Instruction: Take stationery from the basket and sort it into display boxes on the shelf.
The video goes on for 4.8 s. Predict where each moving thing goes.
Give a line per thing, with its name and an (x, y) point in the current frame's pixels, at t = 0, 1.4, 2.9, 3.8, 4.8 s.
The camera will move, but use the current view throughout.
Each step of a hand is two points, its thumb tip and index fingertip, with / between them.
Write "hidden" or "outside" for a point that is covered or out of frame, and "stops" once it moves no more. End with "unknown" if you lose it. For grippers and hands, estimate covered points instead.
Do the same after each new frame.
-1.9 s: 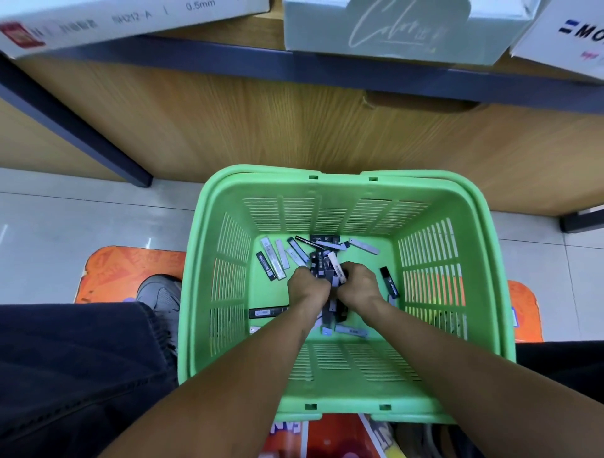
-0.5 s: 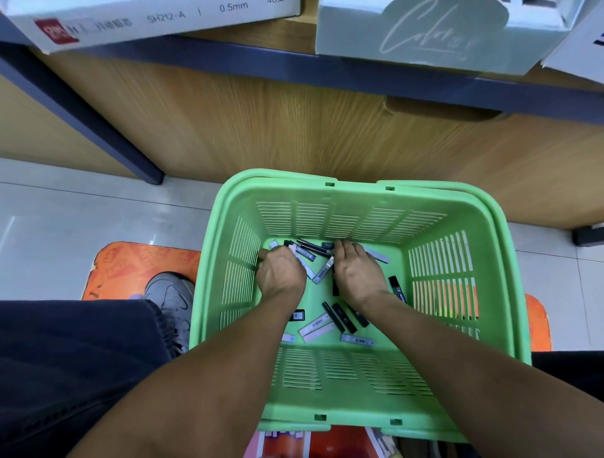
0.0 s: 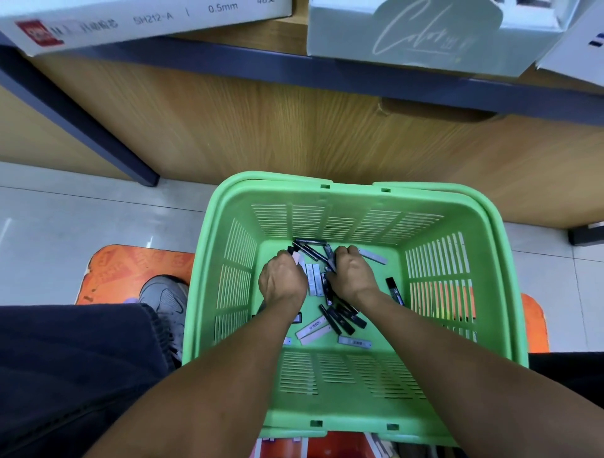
bunch of pencil lead cases: (314, 272) (308, 281) (306, 282) (307, 273) (307, 278)
left hand: (287, 266)/(291, 269) (335, 271)/(321, 271) (314, 268)/(313, 268) (327, 258)/(322, 260) (327, 270)/(320, 262)
right hand: (333, 269)/(339, 258) (344, 279)/(332, 250) (311, 299)/(323, 287) (321, 263)/(322, 269) (333, 263)/(330, 263)

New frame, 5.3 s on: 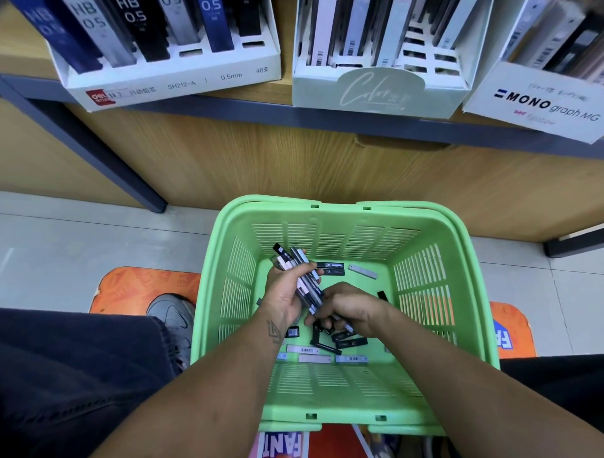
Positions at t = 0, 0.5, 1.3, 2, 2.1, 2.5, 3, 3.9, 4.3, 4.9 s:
bunch of pencil lead cases: (300, 280) (297, 277) (354, 211) (515, 5) (518, 7) outside (490, 10) (494, 49) (481, 49) (489, 9)
light blue lead case: hidden hidden (414, 202) outside outside outside outside hidden hidden hidden
left hand: (318, 270)/(313, 264) (317, 278)/(313, 266) (395, 221)/(385, 211) outside outside outside (560, 26)/(542, 12) (580, 69)/(573, 53) (578, 53)/(530, 59) outside
right hand: (321, 322)/(313, 314) (320, 314)/(314, 308) (432, 227)/(410, 216) outside outside outside outside outside outside outside

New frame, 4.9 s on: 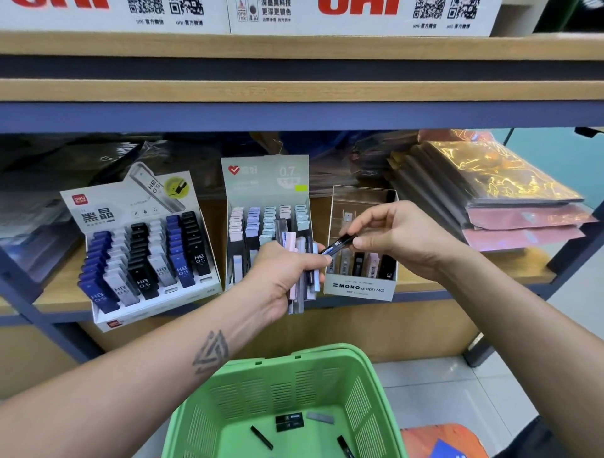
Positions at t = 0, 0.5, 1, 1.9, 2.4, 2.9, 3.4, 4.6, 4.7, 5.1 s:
bunch of pencil lead cases: (299, 269) (311, 266) (323, 262) (339, 256) (338, 257) (326, 265) (319, 263) (306, 290) (304, 291) (307, 284)
black lead case: (337, 246) (342, 242) (389, 207) (394, 203) (393, 202) stops
light blue lead case: hidden hidden hidden hidden hidden (345, 262) (350, 250) (355, 215) (353, 220) (350, 227)
left hand: (328, 264)/(321, 255) (338, 259)/(328, 249) (350, 249)/(345, 245) (364, 243)/(359, 241) (366, 240)/(365, 242) (358, 248)/(356, 253) (340, 250)/(337, 252) (331, 279)/(328, 279) (328, 280)/(326, 279) (333, 275)/(331, 274)
right hand: (356, 248)/(350, 236) (360, 239)/(356, 226) (402, 194)/(400, 183) (403, 192)/(395, 184) (402, 194)/(393, 188) (345, 261)/(337, 237) (351, 243)/(342, 231) (369, 205)/(369, 200) (365, 208)/(365, 204) (366, 215)/(364, 210)

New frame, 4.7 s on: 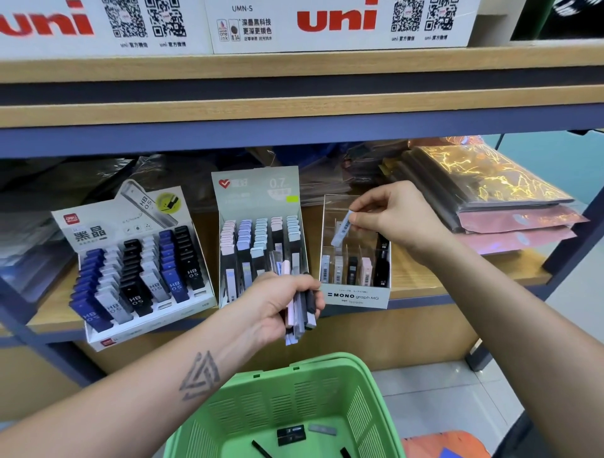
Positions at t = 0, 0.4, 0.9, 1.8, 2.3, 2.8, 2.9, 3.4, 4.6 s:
bunch of pencil lead cases: (295, 302) (298, 296) (307, 293) (292, 299) (295, 300) (301, 293) (302, 292) (302, 291) (308, 283)
light blue lead case: (342, 229) (340, 236) (365, 233) (326, 266) (324, 266) hidden hidden hidden hidden
black lead case: hidden hidden hidden (308, 301) (310, 302) (322, 288) (324, 279) (339, 255) (373, 229)
left hand: (319, 291)/(318, 289) (323, 285)/(322, 285) (329, 286)/(327, 285) (315, 294)/(314, 291) (319, 293)/(319, 292) (328, 270)/(333, 278) (328, 269)/(334, 279) (332, 278)/(329, 273) (337, 271)/(332, 268)
right hand: (353, 218)/(353, 213) (355, 224)/(353, 219) (378, 219)/(377, 214) (326, 258)/(323, 253) (337, 248)/(328, 246) (329, 273)/(320, 262) (336, 269)/(328, 258) (356, 251)/(347, 243) (369, 221)/(372, 211)

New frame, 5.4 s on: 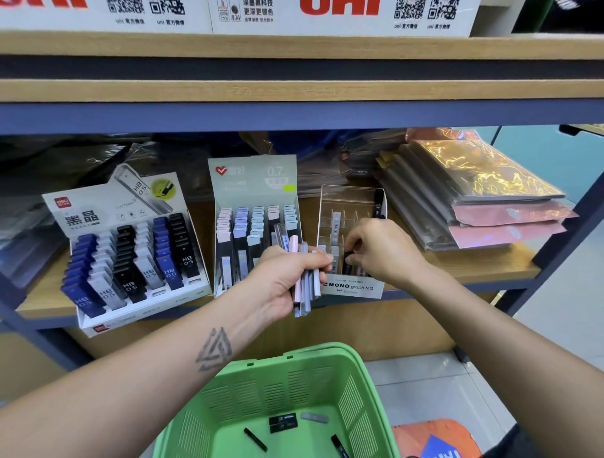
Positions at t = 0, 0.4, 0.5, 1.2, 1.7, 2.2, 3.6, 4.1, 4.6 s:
bunch of pencil lead cases: (303, 277) (306, 279) (307, 281) (303, 283) (296, 284) (294, 282) (293, 278) stops
white lead case: hidden hidden hidden (328, 291) (331, 260) (330, 245) (335, 227) (336, 218) (336, 218)
left hand: (332, 264)/(327, 260) (336, 264)/(333, 267) (335, 263)/(332, 269) (333, 271)/(324, 278) (331, 264)/(328, 275) (323, 263)/(321, 266) (325, 262)/(323, 267) (315, 270)/(319, 267) (316, 271)/(321, 264)
right hand: (346, 255)/(345, 250) (338, 254)/(333, 245) (328, 270)/(320, 251) (333, 290)/(318, 268) (341, 255)/(335, 245) (344, 245)/(338, 234) (339, 217)/(336, 211) (316, 262)/(307, 246) (317, 276)/(311, 262)

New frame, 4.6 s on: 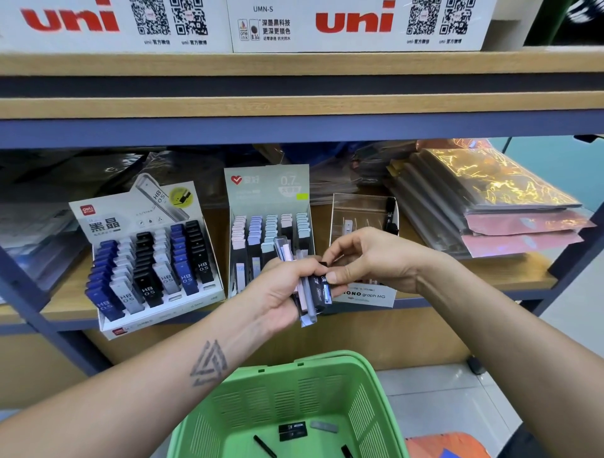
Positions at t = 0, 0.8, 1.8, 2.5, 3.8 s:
bunch of pencil lead cases: (304, 283) (318, 277) (353, 252) (347, 253) (317, 263)
black lead case: (324, 286) (377, 209) (391, 215) hidden hidden
black lead case: hidden hidden hidden (361, 247) (350, 229)
left hand: (329, 279)/(333, 271) (350, 253)/(343, 257) (372, 227)/(370, 233) (354, 234)/(367, 236) (341, 246)/(339, 235)
right hand: (330, 283)/(324, 269) (395, 193)/(392, 182) (398, 201)/(390, 195) (354, 225)/(347, 229) (362, 232)/(351, 211)

